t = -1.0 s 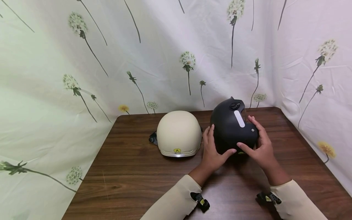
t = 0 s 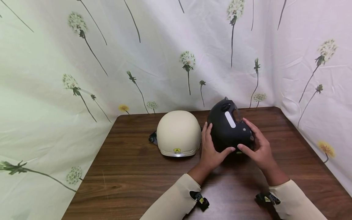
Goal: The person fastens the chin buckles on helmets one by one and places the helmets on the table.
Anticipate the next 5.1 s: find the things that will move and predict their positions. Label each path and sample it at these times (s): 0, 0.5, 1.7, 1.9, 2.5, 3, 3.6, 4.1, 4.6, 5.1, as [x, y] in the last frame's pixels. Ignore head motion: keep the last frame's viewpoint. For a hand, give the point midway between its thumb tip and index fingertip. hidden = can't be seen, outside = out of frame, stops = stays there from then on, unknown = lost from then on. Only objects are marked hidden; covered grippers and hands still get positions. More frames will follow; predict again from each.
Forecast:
black helmet: [229, 126] [231, 127] [232, 126] [232, 125] [233, 127] [233, 127] [233, 127] [234, 128] [235, 129] [236, 129]
left hand: [215, 135] [214, 134] [212, 133] [209, 132] [207, 132] [207, 131] [206, 128] [207, 131] [207, 131] [208, 127]
right hand: [235, 133] [234, 135] [232, 137] [240, 134] [253, 125] [252, 124] [250, 124] [252, 125] [252, 127] [261, 125]

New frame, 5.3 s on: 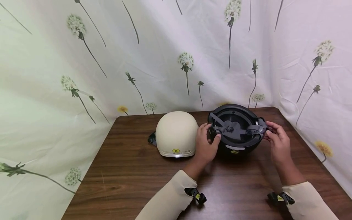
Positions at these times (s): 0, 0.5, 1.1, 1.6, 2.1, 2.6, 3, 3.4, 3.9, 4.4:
left hand: [208, 129] [211, 125] [233, 120] [244, 120] [251, 123] [249, 126] [247, 120] [249, 117] [248, 115] [240, 113]
right hand: [260, 125] [259, 124] [259, 123] [261, 122] [260, 123] [259, 128] [259, 125] [258, 119] [258, 116] [258, 116]

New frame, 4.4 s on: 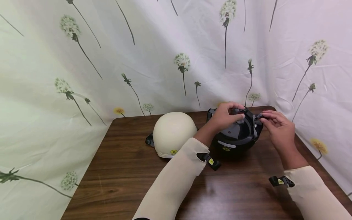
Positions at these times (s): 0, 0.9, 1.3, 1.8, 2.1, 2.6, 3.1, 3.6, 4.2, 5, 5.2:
left hand: [236, 113] [226, 111] [228, 110] [226, 110] [226, 113] [227, 115] [228, 117] [228, 117] [227, 117] [231, 118] [233, 118]
right hand: [255, 116] [245, 112] [244, 113] [241, 114] [241, 113] [241, 112] [242, 111] [242, 111] stops

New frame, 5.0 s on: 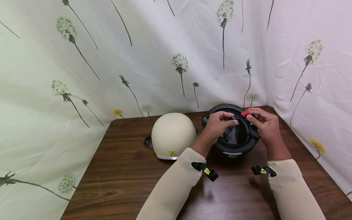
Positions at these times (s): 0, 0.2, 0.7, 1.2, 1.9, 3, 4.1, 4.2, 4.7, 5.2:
left hand: [229, 119] [231, 119] [234, 119] [234, 120] [232, 118] [229, 116] [210, 115] [210, 116] [210, 120] [209, 123]
right hand: [239, 114] [239, 114] [238, 116] [239, 115] [238, 113] [236, 112] [242, 119] [243, 120] [246, 122] [249, 119]

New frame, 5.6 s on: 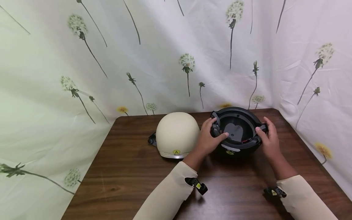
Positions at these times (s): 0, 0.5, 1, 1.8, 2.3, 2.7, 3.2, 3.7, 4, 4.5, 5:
left hand: [214, 125] [214, 125] [215, 126] [214, 126] [216, 129] [217, 132] [216, 134] stops
right hand: [254, 122] [257, 122] [259, 123] [255, 122] [255, 120] [254, 117] [251, 114] [253, 119] [255, 121] stops

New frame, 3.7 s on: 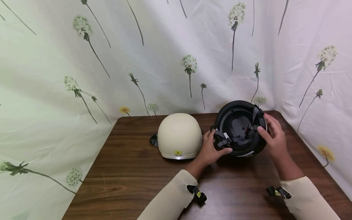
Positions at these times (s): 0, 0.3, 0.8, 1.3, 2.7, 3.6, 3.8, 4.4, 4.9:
left hand: [215, 138] [215, 138] [216, 139] [216, 137] [236, 146] [234, 147] [232, 146] [234, 141] [238, 130]
right hand: [254, 120] [256, 122] [258, 123] [258, 122] [255, 124] [254, 126] stops

